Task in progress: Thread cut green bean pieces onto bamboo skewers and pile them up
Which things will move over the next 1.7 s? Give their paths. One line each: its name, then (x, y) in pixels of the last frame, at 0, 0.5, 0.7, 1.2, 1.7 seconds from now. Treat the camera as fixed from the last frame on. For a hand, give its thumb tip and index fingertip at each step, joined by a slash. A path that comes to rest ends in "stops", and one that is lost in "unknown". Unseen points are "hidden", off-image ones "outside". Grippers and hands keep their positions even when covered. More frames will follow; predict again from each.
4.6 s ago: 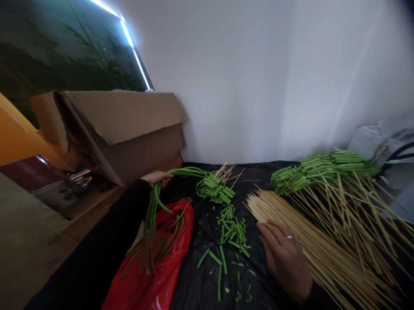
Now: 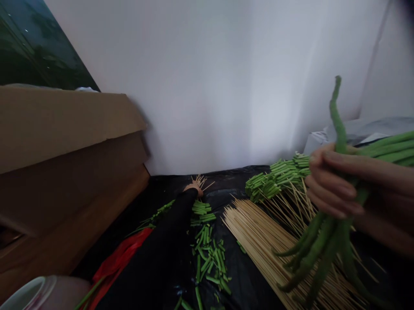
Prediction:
bunch of long green beans: (365, 172) (379, 177) (379, 176) (362, 171) (362, 166)
right hand: (332, 159)/(321, 166) (337, 162)/(323, 169) (336, 162)/(323, 168) (328, 164)/(313, 168) (326, 151)/(320, 157)

